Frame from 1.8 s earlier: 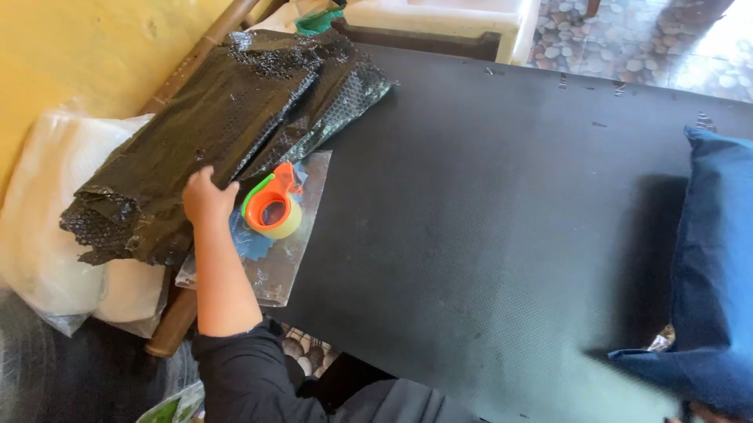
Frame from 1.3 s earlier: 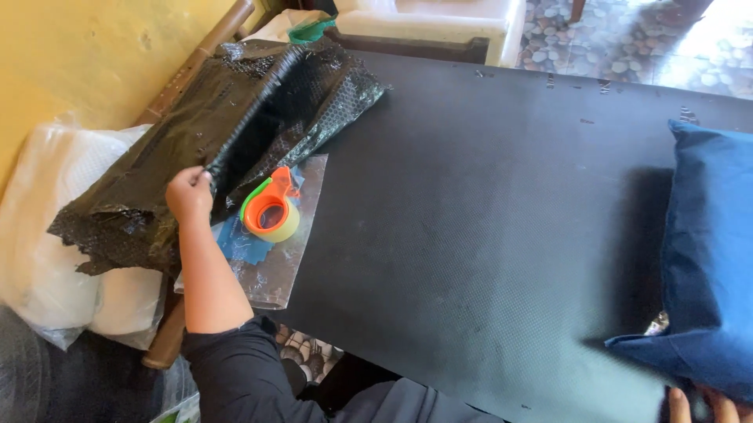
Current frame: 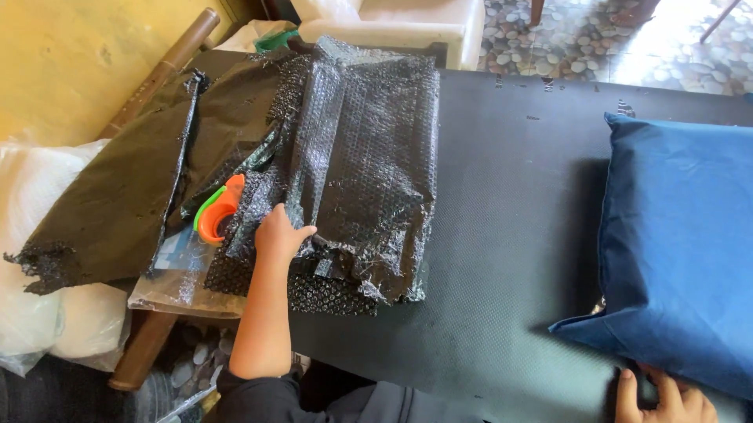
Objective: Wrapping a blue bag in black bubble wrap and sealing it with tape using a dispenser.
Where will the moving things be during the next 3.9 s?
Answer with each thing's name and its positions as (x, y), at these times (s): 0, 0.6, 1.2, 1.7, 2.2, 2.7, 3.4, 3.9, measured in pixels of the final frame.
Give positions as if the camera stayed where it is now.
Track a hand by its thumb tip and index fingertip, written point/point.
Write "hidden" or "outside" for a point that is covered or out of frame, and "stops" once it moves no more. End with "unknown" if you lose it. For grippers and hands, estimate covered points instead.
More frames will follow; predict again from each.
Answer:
black bubble wrap sheet: (335, 182) (374, 182) (424, 193) (394, 189) (397, 193) (407, 204) (402, 210) (370, 190)
left hand: (312, 224)/(279, 203) (503, 241)/(520, 217) (444, 248)/(435, 204) (289, 236)/(259, 222) (309, 213)/(305, 199) (519, 322)/(515, 328) (390, 234)/(374, 205) (340, 222)/(330, 189)
right hand: (631, 373)/(646, 366) (641, 376)/(652, 368) (641, 378)/(650, 373) (639, 372)/(651, 367) (640, 373)/(647, 368) (636, 376)/(642, 373) (625, 397)/(621, 396) (383, 275)/(387, 237)

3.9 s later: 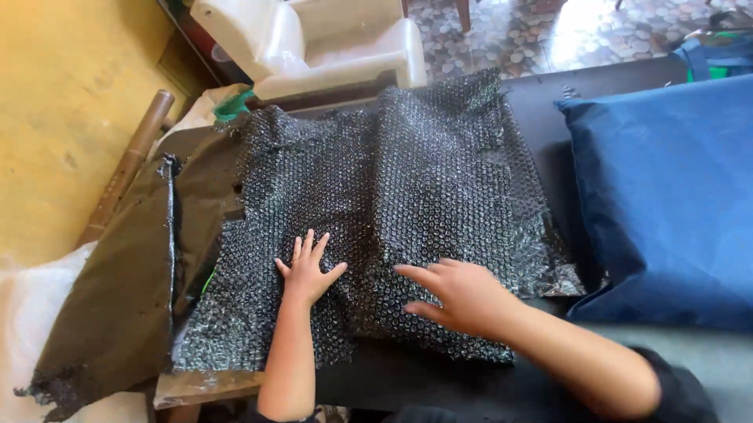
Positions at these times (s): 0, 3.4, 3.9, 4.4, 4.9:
black bubble wrap sheet: (371, 229) (458, 258) stops
blue fabric bag: (671, 206) outside outside (610, 169) (451, 244)
left hand: (347, 263)/(328, 234) (636, 342)/(634, 334) (706, 274)/(629, 223) (402, 256)/(380, 232) (272, 283)/(260, 264)
right hand: (405, 308)/(399, 269) outside unknown

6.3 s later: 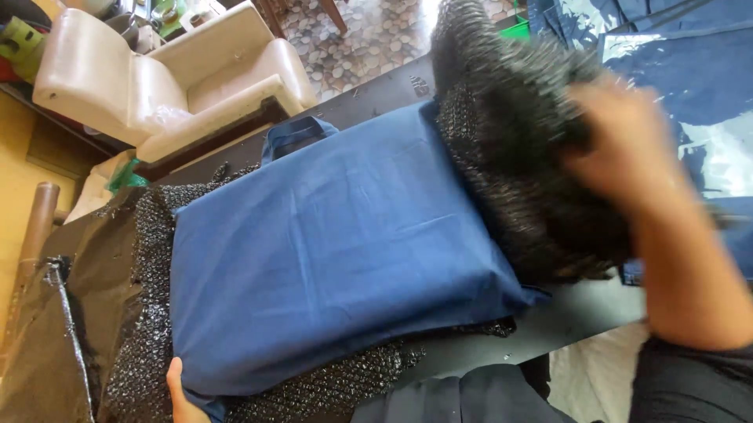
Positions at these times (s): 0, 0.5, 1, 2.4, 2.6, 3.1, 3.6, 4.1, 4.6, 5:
black bubble wrap sheet: (518, 165) (554, 154) (581, 147) (204, 403) (203, 404) (273, 358) (254, 323) (248, 316) (251, 306) (266, 286)
blue fabric bag: (335, 253) (337, 250) (360, 216) (400, 206) (398, 209) (411, 210) (398, 207) stops
left hand: (175, 360)/(188, 356) (216, 381)/(194, 349) (220, 317)/(212, 305) outside outside (248, 388)/(240, 392) (295, 388)/(304, 358) (185, 400)/(199, 368) (204, 245)/(207, 246) (238, 166)/(232, 158)

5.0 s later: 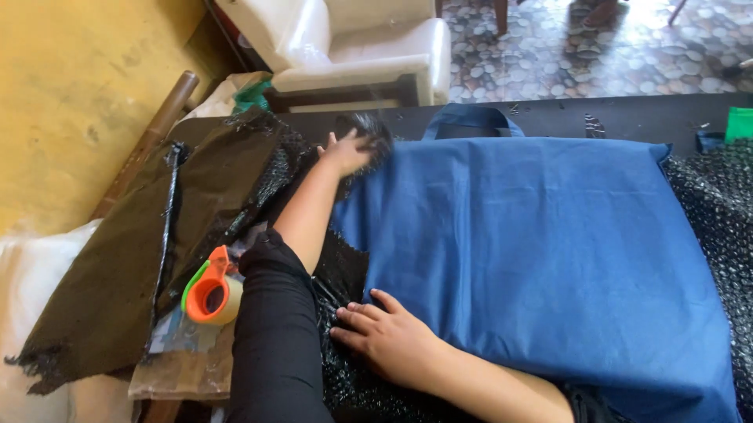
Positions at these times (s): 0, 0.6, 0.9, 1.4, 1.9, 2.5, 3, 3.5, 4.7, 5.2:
black bubble wrap sheet: (341, 264) (338, 255) (336, 254) (339, 249) (340, 249) (330, 265) (359, 376) outside (504, 270) (501, 275)
left hand: (371, 139)/(366, 127) (331, 131)/(324, 130) (319, 110)/(327, 101) (326, 94)/(338, 87) (319, 64)/(320, 60) (337, 283)/(338, 225) (368, 302)/(336, 236) (374, 298)/(338, 233) (354, 279)/(357, 239) (346, 274)/(350, 257)
right hand: (361, 354)/(331, 332) (359, 345)/(333, 328) (359, 348)/(331, 329) (356, 342)/(336, 331) (361, 345)/(337, 331) (365, 333)/(347, 319) (717, 330)/(744, 301) unknown

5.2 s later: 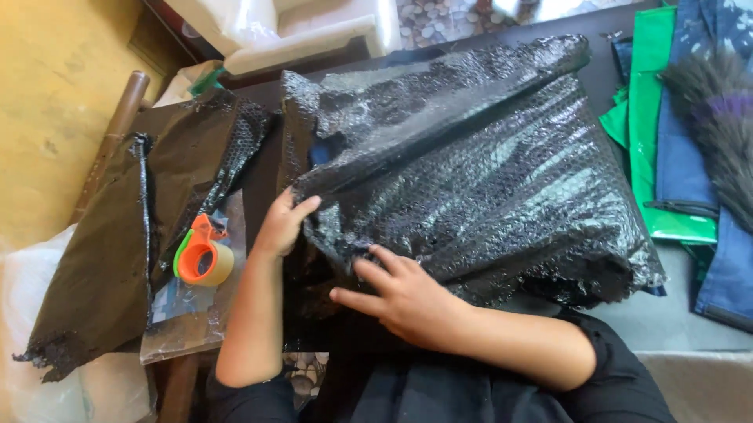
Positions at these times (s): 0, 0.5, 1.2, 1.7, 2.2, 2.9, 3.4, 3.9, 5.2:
black bubble wrap sheet: (459, 182) (452, 194) (449, 193) (454, 189) (450, 171) (428, 164) (446, 167) (443, 172) (426, 157)
left hand: (318, 198)/(320, 186) (310, 200)/(311, 186) (328, 212)/(305, 193) (330, 214)/(315, 193) (332, 213)/(312, 192) (333, 195)/(323, 182) (345, 206)/(334, 195) (296, 185)/(288, 156) (320, 174)/(317, 148)
right hand: (383, 309)/(338, 291) (479, 334)/(460, 307) (623, 292)/(630, 294) (666, 149)/(671, 129) (551, 56)/(568, 57) (525, 37)/(527, 48) (366, 161)/(363, 135) (346, 176)/(346, 143) (288, 145)/(288, 132)

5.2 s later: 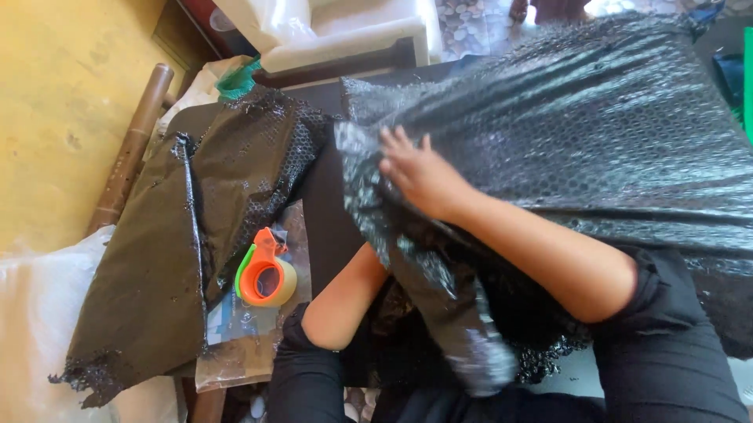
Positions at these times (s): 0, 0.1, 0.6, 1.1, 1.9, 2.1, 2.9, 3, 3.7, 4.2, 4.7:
black bubble wrap sheet: (535, 182) (539, 182) (535, 184) (532, 195) (547, 203) (543, 199) (549, 237) (543, 236) (542, 227) (572, 176) (586, 153)
blue fabric bag: (401, 162) (401, 162) (401, 162) (401, 162) (401, 162) (401, 162) hidden hidden (506, 74) hidden hidden
left hand: (402, 193)/(396, 164) (390, 196)/(386, 169) (369, 168)/(383, 145) (343, 160)/(349, 137) (387, 201)/(389, 179) (387, 202)/(392, 183) (405, 189)/(395, 175) (408, 200)/(393, 176) (412, 214)/(393, 183) (462, 166)/(432, 139) (470, 141)/(445, 116)
right hand: (386, 165)/(381, 150) (387, 185)/(387, 177) (405, 163)/(406, 154) (386, 227)/(391, 180) (396, 199)/(397, 160) (432, 289)/(439, 264) (422, 376)/(400, 363) (424, 362)/(402, 349) (617, 305)/(656, 257) (625, 231)/(666, 178) (613, 214)/(650, 155)

